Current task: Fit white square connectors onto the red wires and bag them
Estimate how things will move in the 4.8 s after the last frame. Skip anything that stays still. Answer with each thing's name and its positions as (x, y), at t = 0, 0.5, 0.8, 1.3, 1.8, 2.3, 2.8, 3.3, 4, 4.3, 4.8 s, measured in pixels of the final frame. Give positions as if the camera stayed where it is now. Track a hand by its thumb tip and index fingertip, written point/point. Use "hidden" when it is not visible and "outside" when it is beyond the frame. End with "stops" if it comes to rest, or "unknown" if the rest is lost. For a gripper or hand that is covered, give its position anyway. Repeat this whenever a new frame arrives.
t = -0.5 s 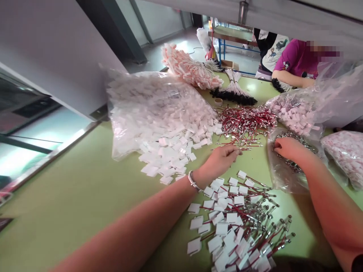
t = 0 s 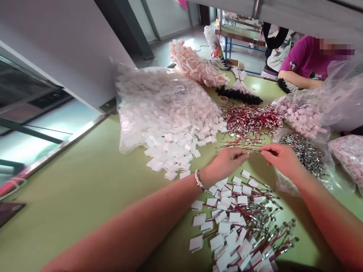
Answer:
red wire with metal ends: (250, 152) (248, 156) (249, 162) hidden hidden hidden hidden hidden hidden hidden hidden
red wire with metal ends: hidden hidden hidden hidden hidden (234, 139) (250, 154) (251, 160) hidden hidden hidden
left hand: (248, 156)/(246, 165) (246, 159)/(237, 167) (246, 164)/(237, 173) (233, 150)/(233, 152) (234, 145)/(232, 149) (229, 141)/(231, 143) (251, 154)/(246, 165) (249, 161)/(247, 165) (247, 148)/(245, 149) (244, 147)/(243, 148) (243, 147)/(241, 148)
right hand: (264, 152)/(260, 152) (255, 157)/(251, 159) (253, 164)/(251, 168) (259, 164)/(255, 166) (284, 150)/(285, 154) (280, 146)/(279, 148) (257, 155)/(255, 159) (256, 160)/(261, 167) (287, 145)/(286, 151) (280, 155)/(280, 155) (279, 151)/(278, 153)

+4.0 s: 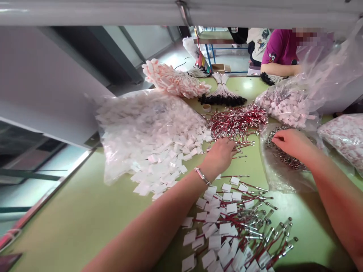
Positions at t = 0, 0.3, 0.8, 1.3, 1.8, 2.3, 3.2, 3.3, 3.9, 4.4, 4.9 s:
red wire with metal ends: hidden hidden hidden hidden (227, 140) (238, 146) (233, 160) (232, 172) stops
red wire with metal ends: hidden hidden hidden hidden hidden hidden hidden (233, 142) (233, 147) (240, 157) (229, 161)
left hand: (235, 151)/(233, 152) (232, 151)/(232, 152) (230, 151)/(229, 153) (226, 153)/(227, 150) (223, 146)/(227, 147) (242, 148)/(239, 158) (233, 140)/(237, 145) (234, 142)/(235, 147) (238, 148)/(240, 156) (240, 159)/(239, 166) (229, 151)/(228, 152)
right hand: (275, 140)/(276, 146) (270, 151)/(272, 151) (270, 147)/(270, 149) (269, 142)/(268, 143) (266, 144)/(264, 146) (254, 146)/(251, 147) (247, 160)/(245, 163) (251, 156)/(247, 157) (270, 141)/(270, 144) (250, 157)/(249, 162) (256, 151)/(255, 157)

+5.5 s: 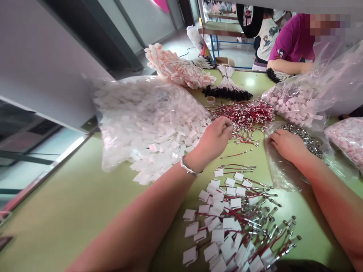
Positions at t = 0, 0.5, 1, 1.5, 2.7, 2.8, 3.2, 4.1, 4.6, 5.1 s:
red wire with metal ends: (231, 125) (243, 139) (248, 145) (250, 156) (241, 159) (241, 159) (241, 159) hidden hidden hidden
red wire with metal ends: hidden hidden hidden hidden (246, 136) (246, 135) (240, 133) (249, 149) (237, 157) hidden
left hand: (229, 128)/(230, 132) (242, 141)/(242, 146) (249, 148)/(249, 153) (249, 154)/(247, 160) (246, 144)/(244, 147) (246, 141)/(245, 145) (240, 134)/(242, 138) (247, 149)/(247, 154) (220, 170)/(218, 176) unknown
right hand: (273, 141)/(273, 141) (272, 141)/(271, 143) (255, 148)/(253, 152) (254, 154)/(259, 162) (273, 145)/(272, 146) (272, 143)/(272, 145) (268, 142)/(259, 139) (254, 151)/(254, 155) (249, 154)/(247, 156) (233, 165)/(235, 168)

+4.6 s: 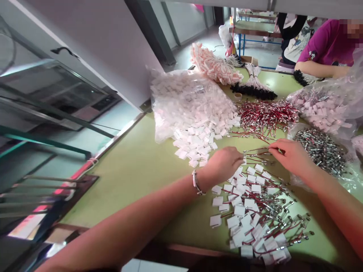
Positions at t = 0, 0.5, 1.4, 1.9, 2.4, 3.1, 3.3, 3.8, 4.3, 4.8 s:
white square connector: hidden hidden (226, 158) (235, 149) (240, 154) (243, 161) (244, 159) (250, 171) hidden hidden
white square connector: hidden hidden hidden hidden hidden hidden hidden hidden (204, 148) (219, 146)
right hand: (270, 149)/(267, 151) (253, 157)/(254, 160) (252, 159)/(252, 160) (256, 154)/(254, 156) (251, 161)/(253, 169) (253, 169)/(258, 174) (255, 166)/(260, 170) (255, 172)/(264, 179) (261, 151)/(260, 152) (255, 151)/(254, 152)

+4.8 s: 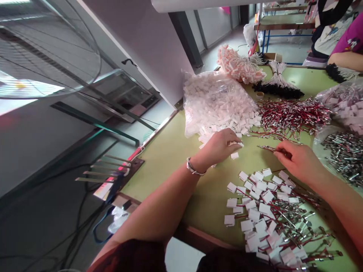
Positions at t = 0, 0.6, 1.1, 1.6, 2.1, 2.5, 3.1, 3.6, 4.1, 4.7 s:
white square connector: (239, 144) (255, 153) (259, 156) (261, 171) hidden hidden hidden hidden hidden hidden
white square connector: hidden hidden hidden hidden (240, 157) (250, 150) (255, 156) (257, 156) (260, 165) hidden
left hand: (240, 148)/(242, 148) (257, 154)/(257, 152) (260, 155)/(260, 153) (261, 169)/(257, 162) (240, 160)/(238, 158) (249, 153)/(253, 150) (256, 158)/(259, 154) (260, 162)/(262, 155) (260, 168)/(264, 163) (237, 146)/(236, 148)
right hand: (277, 153)/(275, 155) (272, 158)/(270, 162) (275, 158)/(274, 163) (270, 174)/(272, 180) (270, 150)/(272, 153) (273, 157)/(270, 158) (273, 157)/(266, 158) (273, 160)/(273, 165) (269, 168)/(270, 174) (273, 153)/(274, 156)

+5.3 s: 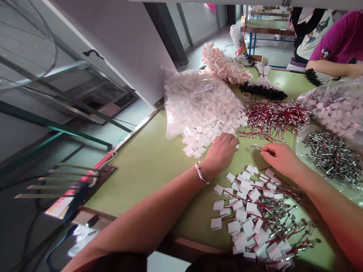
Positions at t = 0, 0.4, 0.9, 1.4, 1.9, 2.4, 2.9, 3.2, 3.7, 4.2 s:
white square connector: (237, 147) (241, 146) (248, 153) (250, 157) hidden hidden hidden hidden hidden hidden
white square connector: hidden hidden hidden hidden hidden (223, 145) (238, 148) (245, 150) (247, 151) (248, 154)
left hand: (235, 148)/(236, 146) (241, 147)/(244, 144) (248, 153)/(251, 151) (251, 157)/(251, 156) (228, 139)/(227, 147) (222, 147)/(224, 149) (240, 151)/(242, 143) (245, 145)/(245, 148) (246, 150)/(247, 148) (254, 155)/(247, 152)
right hand: (262, 153)/(263, 159) (261, 152)/(262, 159) (260, 159)/(262, 168) (255, 160)/(256, 166) (266, 147)/(265, 149) (265, 152)/(261, 153) (263, 154)/(263, 159) (257, 161)/(259, 168) (260, 161)/(262, 167) (258, 159)/(257, 166)

